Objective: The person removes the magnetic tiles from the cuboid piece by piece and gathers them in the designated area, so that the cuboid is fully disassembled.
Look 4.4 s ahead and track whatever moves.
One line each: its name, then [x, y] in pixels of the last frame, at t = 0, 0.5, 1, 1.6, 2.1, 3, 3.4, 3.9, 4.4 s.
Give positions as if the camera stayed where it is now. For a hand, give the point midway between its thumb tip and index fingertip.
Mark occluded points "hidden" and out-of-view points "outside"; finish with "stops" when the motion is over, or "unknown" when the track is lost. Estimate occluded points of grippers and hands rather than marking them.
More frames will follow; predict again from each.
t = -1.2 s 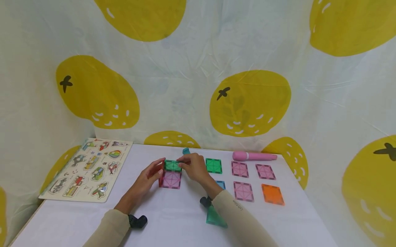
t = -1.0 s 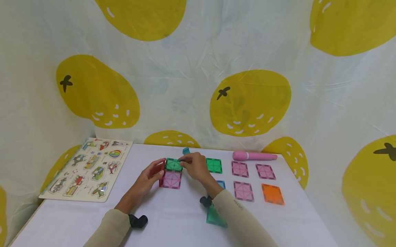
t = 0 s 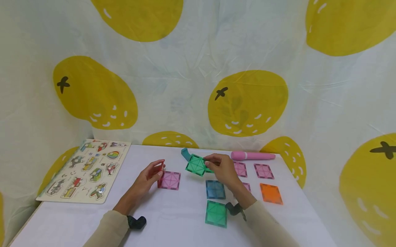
green square magnetic tile: [197, 165] [219, 179] [241, 200] [245, 213] stops
right hand: [208, 161] [232, 174] [253, 193] [256, 206] [256, 206] [211, 189] [189, 183] [180, 182] [182, 183]

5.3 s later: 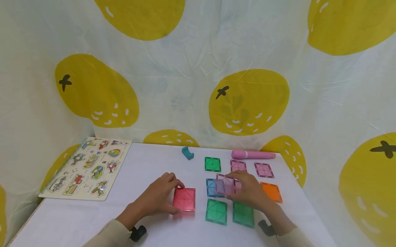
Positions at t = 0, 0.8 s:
red square magnetic tile: [184, 200] [213, 234]
pink square magnetic tile: [225, 185] [272, 208]
left hand: [187, 201] [217, 238]
right hand: [229, 187] [274, 209]

